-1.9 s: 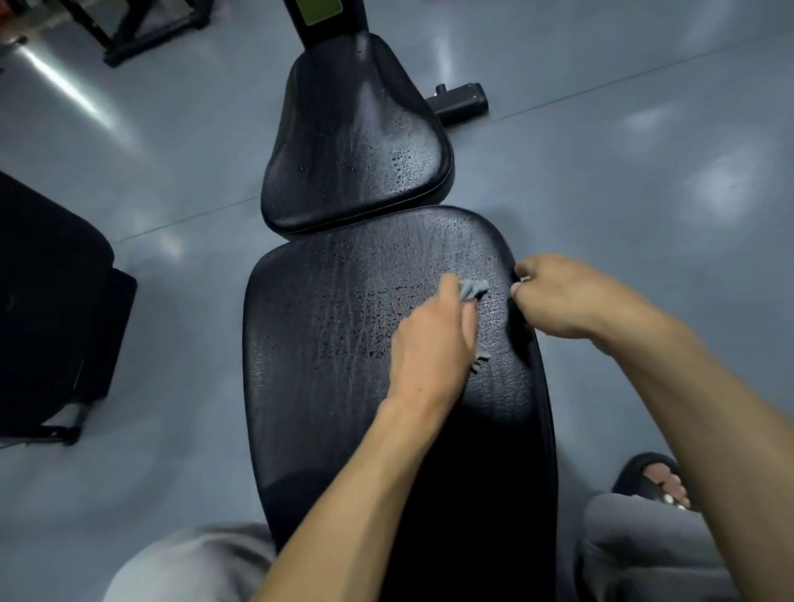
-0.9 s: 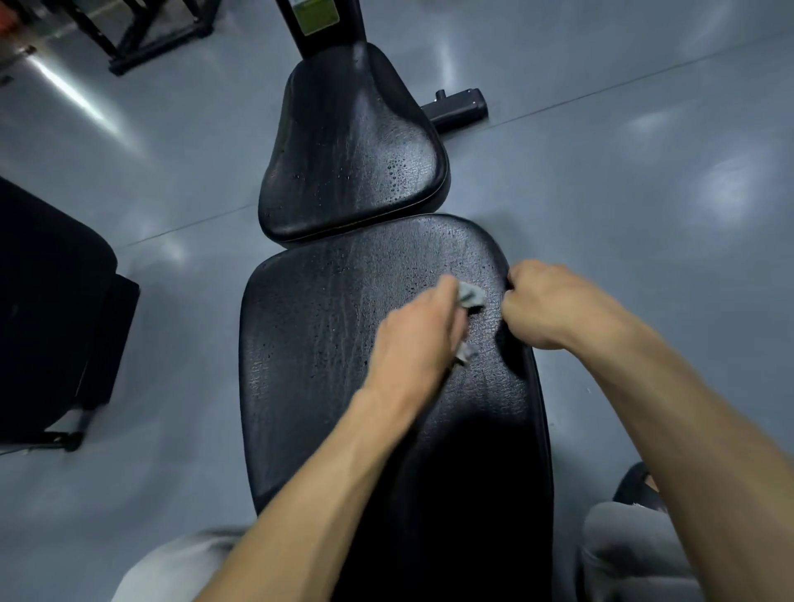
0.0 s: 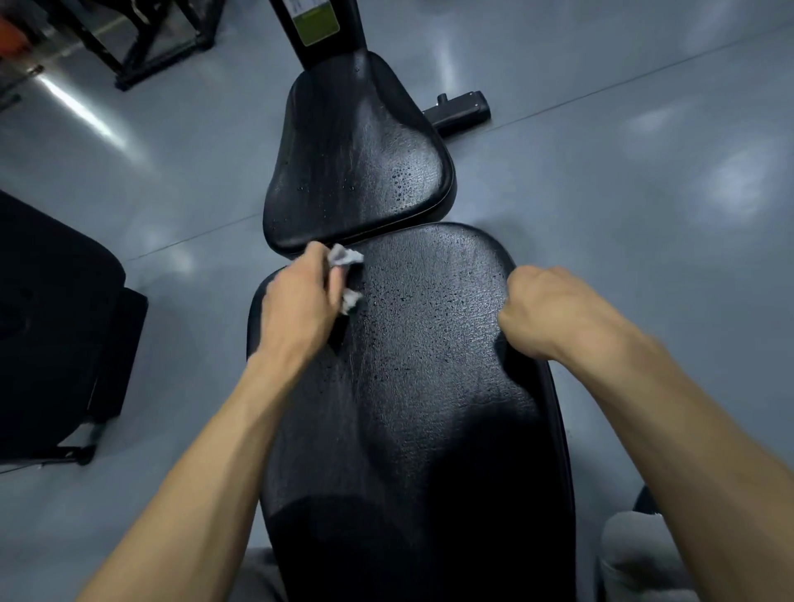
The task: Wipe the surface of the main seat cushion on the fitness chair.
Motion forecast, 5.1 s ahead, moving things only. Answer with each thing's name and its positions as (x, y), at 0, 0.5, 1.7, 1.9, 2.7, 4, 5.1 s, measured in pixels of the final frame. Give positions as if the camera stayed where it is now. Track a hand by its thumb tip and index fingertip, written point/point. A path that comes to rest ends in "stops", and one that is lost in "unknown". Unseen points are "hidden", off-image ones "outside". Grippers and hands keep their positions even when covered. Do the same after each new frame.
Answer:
small grey cleaning cloth: (345, 271) (374, 252) (497, 260) (471, 232) (430, 282) (390, 357) (325, 294)
left hand: (338, 264)/(327, 270) (374, 243)/(360, 247) (504, 259)/(489, 250) (475, 229)/(459, 232) (432, 275)/(419, 275) (380, 356)/(381, 344) (319, 289)/(315, 292)
right hand: (516, 305)/(515, 303) (519, 303)/(525, 305) (536, 294)/(525, 297) (553, 282)/(534, 278) (557, 281)/(537, 271) (456, 281)/(446, 289) (396, 264)/(375, 271)

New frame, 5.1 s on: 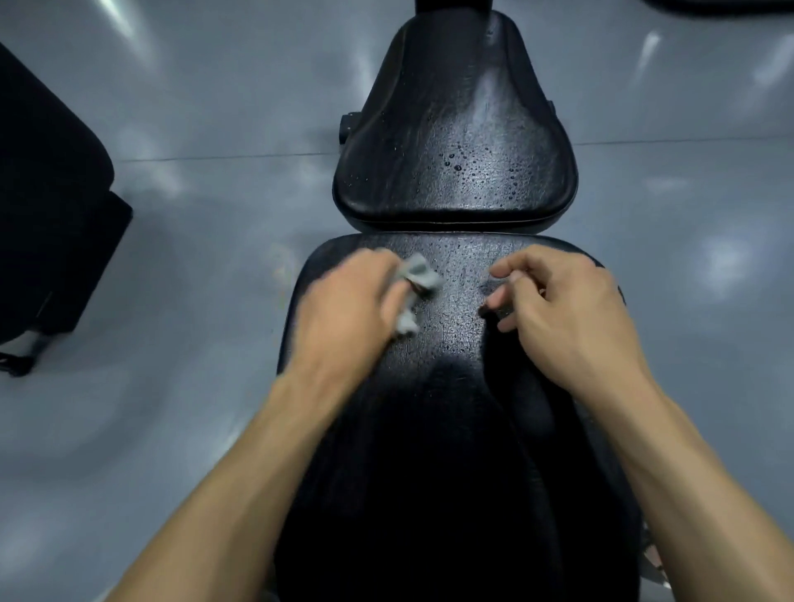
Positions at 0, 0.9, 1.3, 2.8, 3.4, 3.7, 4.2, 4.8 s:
small grey cleaning cloth: (413, 285) (510, 359) (511, 357) (513, 327) (536, 333) (530, 348) (677, 247) (611, 259)
left hand: (410, 278)/(399, 279) (529, 410)/(486, 374) (494, 306)/(468, 320) (484, 323)/(496, 317) (479, 305)/(491, 295) (523, 340)/(523, 352) (520, 395)/(518, 368) (485, 418)/(486, 394)
right hand: (520, 278)/(491, 278) (511, 347)/(500, 370) (562, 349)/(588, 390) (541, 282)/(539, 297) (566, 326)/(564, 296) (532, 306)/(499, 299) (659, 227)/(658, 260) (607, 277)/(603, 284)

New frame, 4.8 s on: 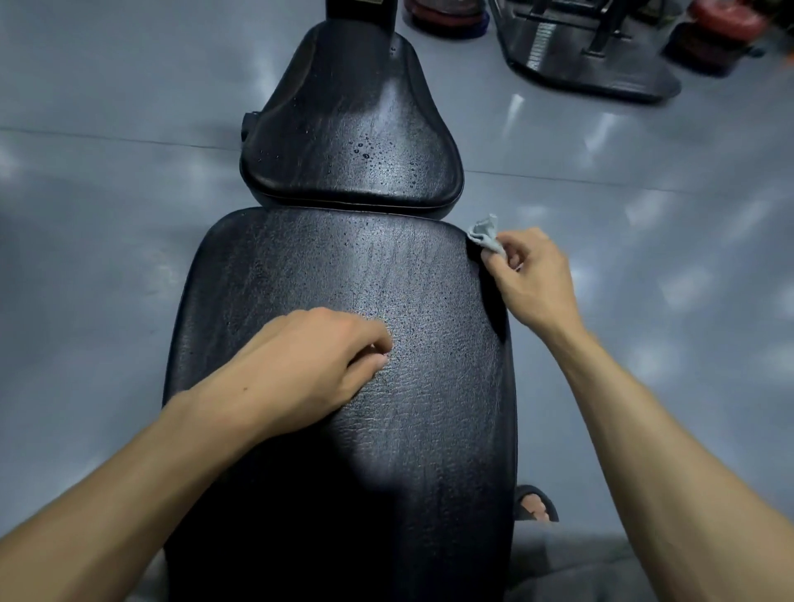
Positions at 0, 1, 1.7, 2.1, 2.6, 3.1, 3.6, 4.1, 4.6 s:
small grey cleaning cloth: (488, 237) (452, 313) (454, 310) (455, 356) (445, 350) (436, 228) (401, 350) (378, 282) (352, 289)
left hand: (392, 354)/(392, 343) (360, 523)/(407, 451) (361, 523)/(408, 458) (351, 532)/(397, 463) (339, 504)/(382, 452) (298, 483)/(336, 437) (286, 475)/(319, 423) (280, 464)/(314, 415) (256, 459)/(291, 412)
right hand: (485, 253)/(483, 256) (469, 329)/(459, 315) (435, 358)/(445, 307) (431, 411)/(441, 353) (412, 412)/(433, 351) (404, 256)/(425, 228) (371, 407)/(389, 342) (341, 330)/(370, 279) (324, 325)/(342, 275)

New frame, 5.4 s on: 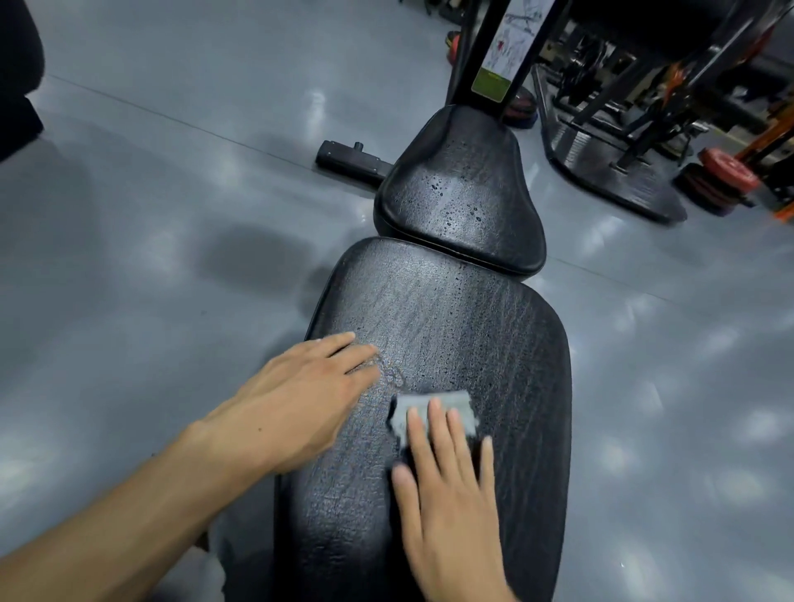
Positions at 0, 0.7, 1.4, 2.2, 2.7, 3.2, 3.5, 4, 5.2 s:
small grey cleaning cloth: (433, 415) (400, 404) (417, 240) (386, 253) (325, 338) (344, 251) (348, 235) (286, 341) (551, 451)
left hand: (330, 422)/(362, 382) (321, 370)/(345, 331) (297, 367)/(317, 338) (288, 360)/(314, 341) (260, 375)/(270, 375) (224, 353)/(250, 340) (208, 349)/(238, 341) (207, 349)/(233, 344) (273, 450)/(320, 420)
right hand: (400, 462)/(410, 415) (362, 466)/(381, 412) (386, 238)/(392, 245) (369, 271)/(370, 252) (300, 407)/(299, 364) (335, 282)/(329, 266) (302, 270)/(326, 287) (274, 395)/(294, 387) (524, 494)/(525, 432)

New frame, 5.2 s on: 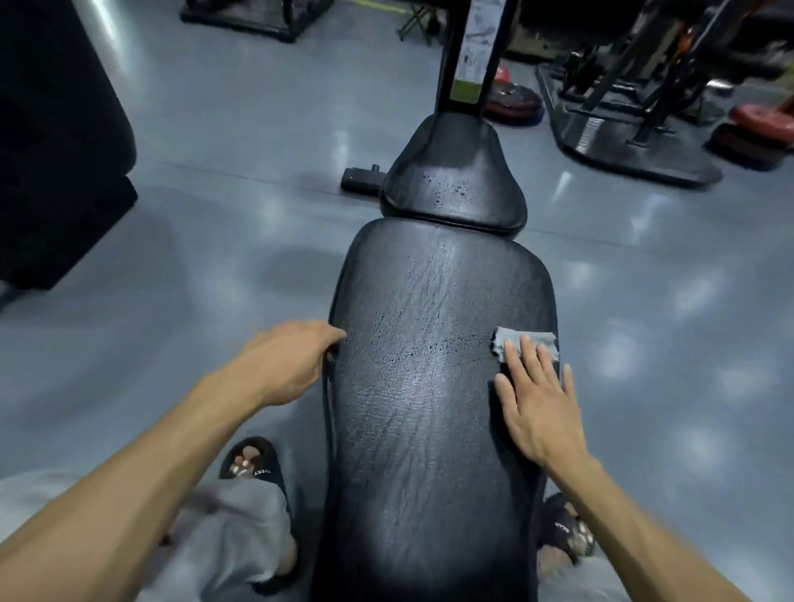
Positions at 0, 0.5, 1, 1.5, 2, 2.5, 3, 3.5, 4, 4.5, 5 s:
small grey cleaning cloth: (525, 345) (371, 363) (369, 340) (487, 339) (543, 314) (561, 310) (567, 276) (539, 250) (527, 243) (516, 236) (563, 285)
left hand: (315, 344)/(346, 332) (320, 411)/(343, 391) (390, 380)/(361, 334) (483, 382)/(476, 338) (526, 348)/(530, 314) (528, 334)/(550, 311) (530, 294)/(556, 279) (531, 253)/(530, 250) (532, 241)/(519, 244) (508, 238)/(505, 233) (564, 274)/(554, 283)
right hand: (504, 376)/(511, 343) (412, 398)/(403, 391) (583, 412)/(556, 419) (575, 394)/(567, 416) (614, 345)/(602, 368) (625, 287)/(626, 317) (602, 263)/(601, 286) (617, 241)/(624, 269) (631, 231)/(619, 261) (643, 233)/(632, 263) (648, 237)/(623, 262)

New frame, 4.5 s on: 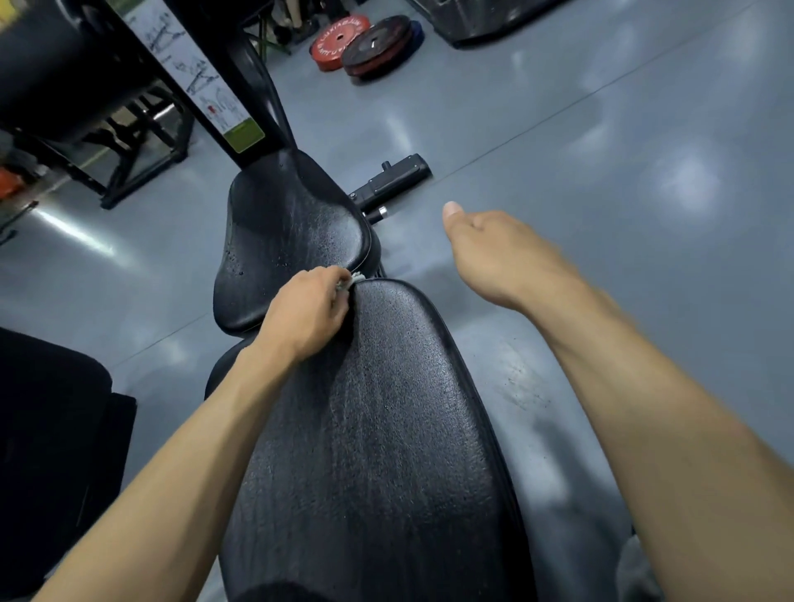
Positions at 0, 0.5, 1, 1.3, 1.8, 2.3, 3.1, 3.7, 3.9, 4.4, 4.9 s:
small grey cleaning cloth: (351, 282) (439, 303) hidden hidden hidden hidden (358, 561) outside outside outside outside
left hand: (345, 290)/(346, 279) (431, 288)/(436, 297) (497, 398)/(471, 394) (476, 377)/(465, 375) (523, 481)/(502, 473) outside/(534, 591) outside/(359, 549) outside outside/(273, 601) outside outside/(195, 601)
right hand: (452, 200)/(471, 247) (470, 193)/(471, 241) (483, 200)/(484, 230) (487, 215)/(498, 240) (487, 223)/(506, 239) (476, 250)/(491, 273) (409, 355)/(450, 353) (371, 381)/(412, 383) (350, 396)/(400, 416) (345, 403)/(399, 414) (227, 501)/(267, 518)

